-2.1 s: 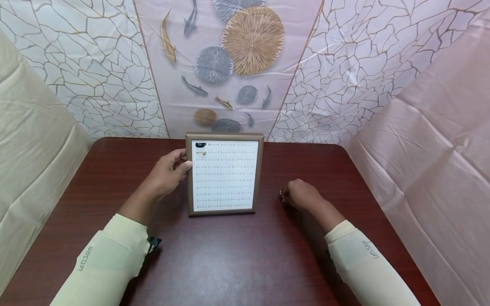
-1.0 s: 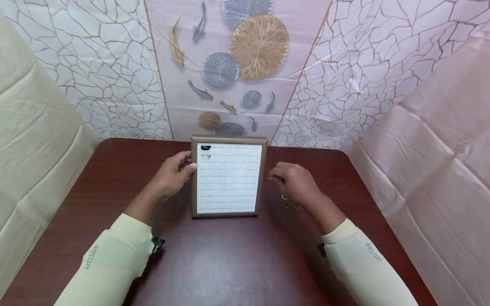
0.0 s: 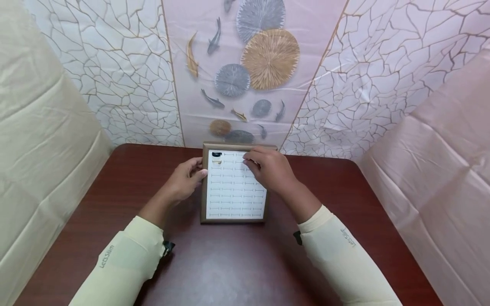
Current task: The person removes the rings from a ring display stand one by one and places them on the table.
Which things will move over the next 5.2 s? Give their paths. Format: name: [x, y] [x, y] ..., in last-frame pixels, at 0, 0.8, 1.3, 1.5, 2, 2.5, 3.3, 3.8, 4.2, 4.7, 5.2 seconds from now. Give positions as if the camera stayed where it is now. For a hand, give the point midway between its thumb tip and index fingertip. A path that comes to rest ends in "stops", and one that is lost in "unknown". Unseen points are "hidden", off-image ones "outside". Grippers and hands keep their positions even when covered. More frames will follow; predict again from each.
wide black ring: [217, 154] [217, 154] [214, 155] [215, 155] [216, 156] [228, 156] [265, 184] [290, 201] [303, 209] [306, 218] [307, 221]
right hand: [248, 161] [222, 157] [222, 157] [222, 157] [223, 159] [235, 160] [272, 187] [297, 205] [311, 214] [314, 221] [314, 225]

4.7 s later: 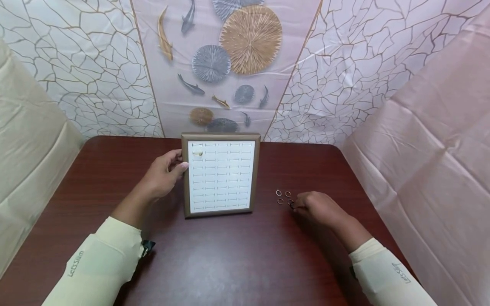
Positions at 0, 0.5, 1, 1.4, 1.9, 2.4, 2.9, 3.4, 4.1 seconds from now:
right hand: [300, 209] [300, 214] [299, 213] [294, 203] [269, 191] [252, 181] [230, 169] [202, 155] [204, 156]

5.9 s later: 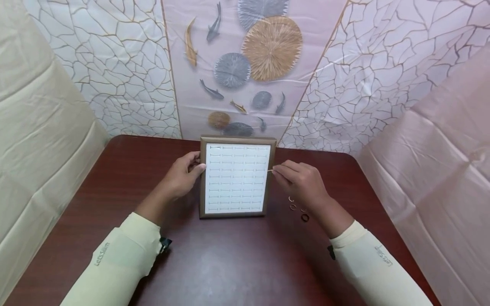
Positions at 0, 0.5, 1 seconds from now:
thin gold ring: [271, 171] [292, 193] [295, 207]
right hand: [278, 171] [297, 194] [301, 208]

